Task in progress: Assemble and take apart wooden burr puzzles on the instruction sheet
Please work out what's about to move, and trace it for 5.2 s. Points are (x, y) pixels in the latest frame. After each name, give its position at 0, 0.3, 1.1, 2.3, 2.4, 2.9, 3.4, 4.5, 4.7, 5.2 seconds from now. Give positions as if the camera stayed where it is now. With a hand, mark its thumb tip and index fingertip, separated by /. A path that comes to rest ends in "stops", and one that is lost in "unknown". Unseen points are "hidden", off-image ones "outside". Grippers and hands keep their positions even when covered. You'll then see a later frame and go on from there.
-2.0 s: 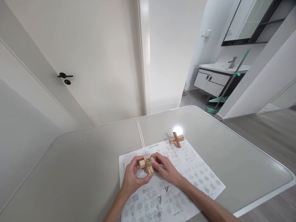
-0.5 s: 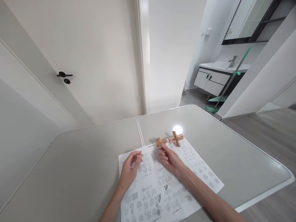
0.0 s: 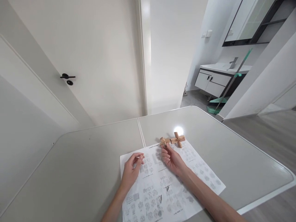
light wooden burr puzzle: (165, 142) (167, 140) (168, 138) stops
brown notched wooden slat: (178, 140) (178, 140) (178, 140) (178, 140) (178, 140) (182, 136) (175, 138) (134, 153) (134, 155) (132, 157)
brown slotted wooden slat: (178, 140) (178, 140) (178, 140) (178, 140) (178, 140) (184, 138) (173, 138) (150, 156) (151, 154) (148, 159)
left hand: (142, 157)/(144, 157) (142, 156)/(144, 157) (142, 157)/(144, 158) (137, 153)/(137, 161) (137, 153)/(137, 161) (137, 153)/(137, 161) (141, 156)/(140, 161) (140, 158)/(133, 147) (140, 159)/(130, 149) (147, 164)/(146, 155)
right hand: (167, 143)/(165, 147) (169, 142)/(165, 144) (165, 144)/(164, 140) (173, 140)/(174, 148) (174, 139)/(174, 146) (179, 137)/(175, 142) (166, 144)/(166, 152) (158, 151)/(159, 159) (158, 149)/(160, 158) (157, 153)/(157, 161)

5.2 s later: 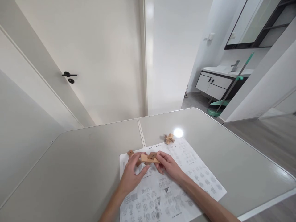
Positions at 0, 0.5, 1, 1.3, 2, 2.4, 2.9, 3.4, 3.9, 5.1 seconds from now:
light wooden burr puzzle: (170, 139) (170, 139) (170, 139) (170, 139) (170, 139) (170, 139) (170, 139) (170, 139) (170, 138) (156, 150)
brown notched wooden slat: (132, 155) (132, 155) (132, 155) (132, 155) (133, 159) (129, 161) (131, 164) (131, 164) (130, 165) (126, 164)
brown notched wooden slat: (152, 156) (153, 158) (134, 152) (126, 156) (125, 162) (124, 162) hidden hidden hidden (120, 166)
brown slotted wooden slat: (150, 159) (151, 159) (150, 151) (144, 154) (137, 155) (134, 157) (135, 161) (135, 161) (135, 162) (131, 164)
left hand: (147, 165)/(146, 155) (148, 165)/(151, 167) (136, 157)/(133, 150) (128, 157)/(126, 150) (129, 165)/(124, 158) (127, 162)/(124, 157) (138, 164)/(134, 151) (138, 167)/(133, 151) (138, 170)/(134, 152) (131, 159)/(133, 156)
right hand: (157, 154)/(158, 162) (158, 155)/(157, 161) (157, 152)/(156, 151) (148, 154)/(148, 153) (141, 157)/(141, 157) (139, 158)/(139, 159) (159, 149)/(157, 154) (173, 138)/(170, 142) (172, 138)/(172, 142) (158, 154)/(161, 165)

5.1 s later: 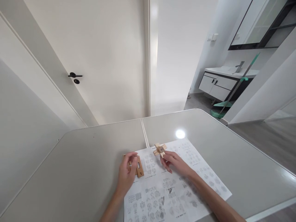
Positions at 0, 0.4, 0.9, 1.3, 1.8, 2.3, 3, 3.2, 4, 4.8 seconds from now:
light wooden burr puzzle: (160, 150) (149, 165) (150, 167) (150, 168) (151, 168) (151, 167) (162, 155) (161, 154) (155, 159) (153, 159)
light notched wooden block: hidden hidden hidden hidden hidden hidden (156, 158) (155, 156) (148, 163) (146, 162)
left hand: (135, 158)/(137, 155) (152, 172)/(152, 157) (156, 173)/(153, 159) (155, 175)/(154, 161) (156, 178)/(154, 159) (156, 177)/(153, 159) (155, 177)/(154, 160) (154, 176)/(153, 158) (149, 165)/(150, 165) (147, 163)/(147, 162)
right hand: (163, 154)/(165, 165) (153, 174)/(158, 183) (153, 172)/(155, 176) (154, 174)/(151, 180) (153, 173)/(154, 172) (155, 172)/(153, 166) (160, 159)/(159, 159) (160, 158)/(159, 159) (153, 167)/(155, 156) (153, 167)/(158, 156)

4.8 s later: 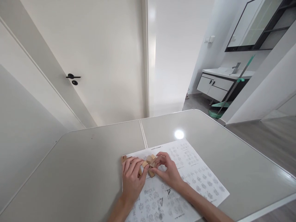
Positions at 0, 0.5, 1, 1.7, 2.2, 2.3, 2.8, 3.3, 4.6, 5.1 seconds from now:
light wooden burr puzzle: (152, 160) (158, 160) (152, 160) (165, 164) (163, 166) (162, 164) (162, 167) (161, 168) (156, 171) (155, 173)
light notched wooden block: (151, 171) (151, 171) (151, 171) (156, 167) (158, 169) (158, 169) (157, 168) (157, 170) (156, 172) (154, 173)
light notched wooden block: (145, 164) (142, 158) (145, 164) (150, 170) (151, 171) (151, 172) (151, 171) (151, 172) (151, 173) (149, 175)
left hand: (145, 165)/(146, 164) (141, 161)/(141, 164) (146, 164)/(146, 166) (157, 175)/(153, 159) (157, 177)/(155, 160) (158, 177)/(155, 160) (157, 177)/(155, 160) (158, 179)/(154, 161) (160, 184)/(156, 162) (159, 183)/(155, 163)
right hand: (152, 169)/(157, 157) (158, 167)/(158, 155) (154, 166)/(152, 160) (165, 153)/(162, 158) (163, 161)/(160, 157) (164, 171)/(160, 156) (163, 178)/(160, 161) (164, 180)/(159, 162) (169, 182)/(161, 159) (184, 186)/(178, 174)

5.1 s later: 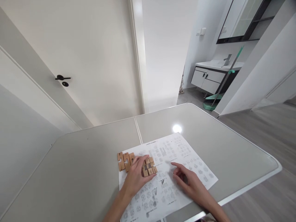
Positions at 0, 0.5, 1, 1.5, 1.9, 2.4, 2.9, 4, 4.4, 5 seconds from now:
light wooden burr puzzle: (150, 166) (144, 158) (140, 153) stops
brown notched wooden slat: (127, 162) (127, 162) (127, 162) (127, 162) (127, 162) (127, 162) (127, 162) (124, 170) (141, 194) (159, 198)
brown notched wooden slat: (121, 162) (121, 162) (121, 162) (121, 162) (121, 162) (121, 162) (121, 162) (120, 173) (135, 192) (153, 178)
brown slotted wooden slat: (132, 158) (132, 158) (132, 158) (132, 158) (132, 158) (132, 158) (132, 158) (129, 166) (147, 185) (166, 176)
light notched wooden block: (149, 166) (143, 158) (139, 153) stops
light notched wooden block: (145, 169) (140, 160) (135, 155) stops
left hand: (153, 175)/(149, 157) (147, 164)/(145, 151) (144, 160)/(142, 147) (113, 152)/(112, 149) (114, 154)/(113, 152) (115, 154)/(114, 152) (117, 155)/(117, 153) (131, 173)/(128, 157) (149, 199)/(145, 169) (156, 180)/(152, 171)
right hand: (176, 175)/(171, 166) (176, 175)/(171, 168) (176, 175)/(171, 168) (176, 175)/(172, 170) (175, 175)/(172, 171) (175, 175)/(171, 171) (175, 175)/(171, 171) (175, 175)/(171, 171) (175, 175)/(171, 171) (170, 178)/(170, 172)

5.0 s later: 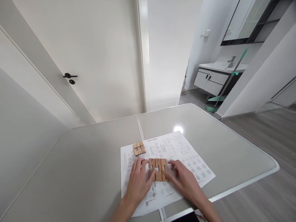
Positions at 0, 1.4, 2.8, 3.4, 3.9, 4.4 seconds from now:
brown notched wooden slat: (152, 168) (150, 174) (153, 172) (157, 164) stops
brown slotted wooden slat: (164, 170) (154, 163) (156, 162) (154, 167) stops
left hand: (155, 172)/(152, 164) (148, 174)/(150, 181) (151, 170)/(153, 179) (154, 168)/(155, 177) (153, 167)/(155, 175) (154, 169)/(156, 179)
right hand: (168, 171)/(168, 166) (164, 177)/(157, 160) (165, 177)/(158, 161) (163, 178)/(156, 163) (163, 179)/(156, 168) (164, 178)/(157, 172)

